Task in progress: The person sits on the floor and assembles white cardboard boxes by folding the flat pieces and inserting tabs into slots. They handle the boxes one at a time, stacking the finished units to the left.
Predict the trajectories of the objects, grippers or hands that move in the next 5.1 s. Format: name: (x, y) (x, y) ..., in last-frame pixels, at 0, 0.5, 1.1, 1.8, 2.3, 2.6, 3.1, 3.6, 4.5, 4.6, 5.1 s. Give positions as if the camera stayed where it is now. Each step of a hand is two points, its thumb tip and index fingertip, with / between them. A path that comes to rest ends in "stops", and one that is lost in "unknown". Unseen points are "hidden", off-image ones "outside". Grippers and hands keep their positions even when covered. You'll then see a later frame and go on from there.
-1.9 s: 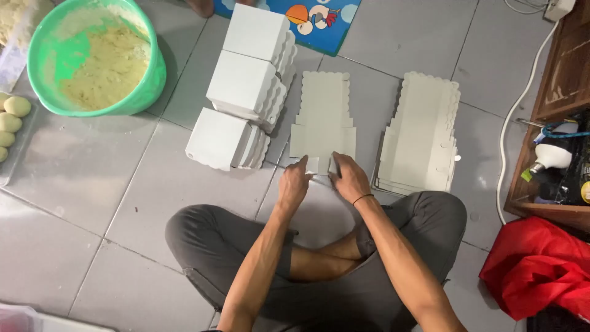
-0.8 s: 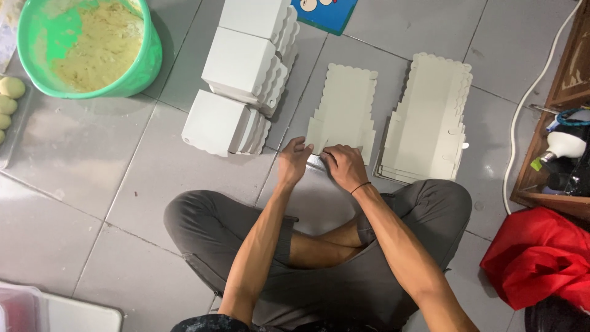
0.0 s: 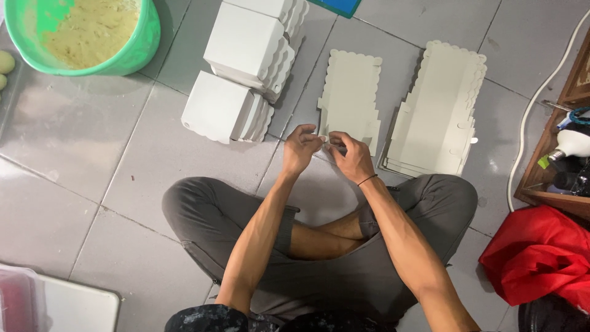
white scalloped cardboard box: (351, 101) (349, 102) (350, 102) (348, 109) (336, 112) (333, 106) (335, 102) (336, 101) (326, 109) (316, 112) (318, 115)
left hand: (323, 139)/(314, 127) (323, 139)/(313, 128) (330, 145)/(323, 137) (306, 149)/(309, 148) (296, 147)/(297, 145) (329, 150)/(322, 140) (333, 150)/(334, 146) (334, 150)/(334, 146) (331, 156)/(335, 149) (330, 158)/(334, 152) (331, 162)/(333, 155)
right hand: (329, 147)/(330, 136) (328, 146)/(329, 135) (331, 145)/(330, 138) (331, 138)/(325, 136) (351, 159)/(347, 156) (346, 153)/(348, 145) (339, 153)/(346, 140) (341, 151)/(348, 139) (336, 155)/(341, 144) (334, 158)/(337, 148) (339, 161)/(343, 152)

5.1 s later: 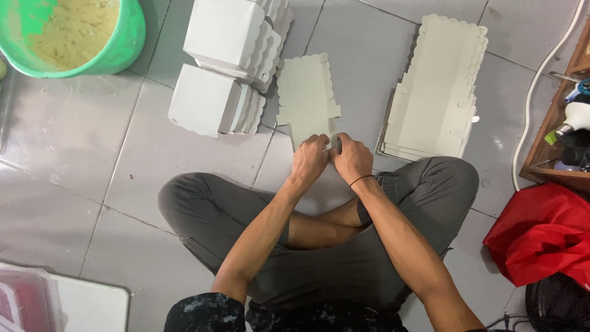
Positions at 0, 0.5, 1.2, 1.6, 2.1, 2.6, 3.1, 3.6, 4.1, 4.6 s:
white scalloped cardboard box: (308, 104) (322, 108) (323, 111) (321, 113) (323, 116) (333, 118) (337, 116) stops
left hand: (325, 152)/(327, 144) (304, 129)/(281, 109) (305, 136)/(300, 104) (306, 139)/(308, 109) (306, 140)/(307, 109) (322, 138)/(315, 118) (324, 137)/(322, 122) (318, 144)/(324, 122) (311, 137)/(306, 122) (314, 129)/(303, 118)
right hand: (333, 150)/(336, 141) (341, 132)/(367, 107) (333, 128)/(344, 102) (327, 129)/(339, 108) (327, 133)/(339, 109) (341, 123)/(355, 117) (326, 126)/(331, 125) (315, 133)/(316, 117) (326, 126)/(326, 116) (319, 132)/(324, 125)

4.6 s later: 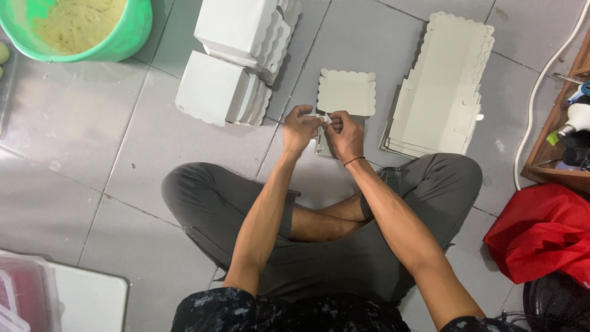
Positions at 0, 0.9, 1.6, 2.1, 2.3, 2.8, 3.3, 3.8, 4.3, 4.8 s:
white scalloped cardboard box: (346, 110) (344, 111) (345, 111) (344, 112) (331, 109) (322, 106) stops
left hand: (322, 120)/(310, 109) (320, 123)/(310, 112) (326, 122)/(321, 115) (315, 126)/(315, 129) (303, 119)/(302, 131) (310, 109)/(297, 108) (332, 120)/(329, 116) (326, 122)/(328, 115) (329, 127)/(331, 116) (329, 120)/(334, 113)
right hand: (326, 124)/(331, 118) (325, 127)/(326, 120) (329, 121)/(327, 117) (328, 126)/(324, 121) (322, 122)/(318, 121) (340, 126)/(345, 115) (335, 129)/(337, 116) (337, 120)/(341, 114) stops

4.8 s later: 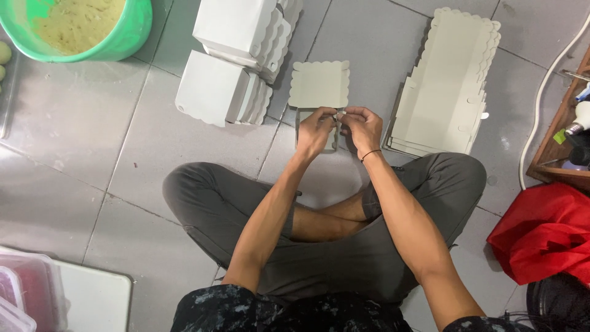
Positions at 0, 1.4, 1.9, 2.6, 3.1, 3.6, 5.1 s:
white scalloped cardboard box: (319, 105) (336, 110) (329, 124) (319, 140) (327, 142) stops
left hand: (330, 119)/(336, 112) (319, 100)/(312, 95) (310, 110)/(297, 93) (344, 112)/(330, 95) (331, 110)/(330, 101) (338, 113)/(336, 105) (336, 109)/(335, 103)
right hand: (337, 116)/(345, 111) (358, 118)/(357, 125) (359, 105)/(370, 99) (339, 113)/(338, 118) (345, 106)/(345, 107) stops

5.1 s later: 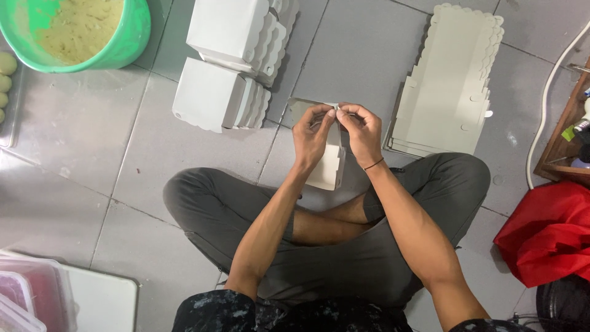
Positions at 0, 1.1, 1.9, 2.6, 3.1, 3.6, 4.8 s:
white scalloped cardboard box: (327, 144) (332, 146) (346, 141) (348, 141) (348, 138) (350, 137) (351, 134)
left hand: (333, 113)/(331, 107) (339, 120)/(340, 116) (329, 116)/(335, 108) (328, 111)/(321, 97) stops
right hand: (338, 111)/(337, 110) (354, 108)/(352, 99) (334, 115)/(343, 101) (334, 112)/(337, 113) stops

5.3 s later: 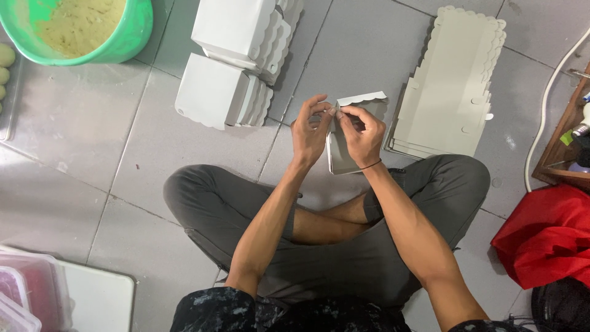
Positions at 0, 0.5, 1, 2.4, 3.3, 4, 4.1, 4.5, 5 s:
white scalloped cardboard box: (354, 133) (352, 132) (351, 133) (336, 136) (344, 119) (337, 113) (338, 108) (336, 102) (340, 101)
left hand: (332, 111)/(326, 95) (333, 112)/(327, 96) (336, 113)/(329, 101) (309, 117)/(313, 97) (317, 119)/(331, 113) (330, 122)/(316, 124) (328, 116)/(315, 122) (323, 113)/(311, 115) (322, 112)/(318, 110)
right hand: (338, 110)/(340, 109) (339, 109)/(340, 109) (346, 111)/(343, 110) (343, 116)/(341, 113) (372, 116)/(364, 100) (348, 122)/(357, 121) (347, 117)/(356, 118) (345, 113)/(352, 116) (355, 112)/(360, 106)

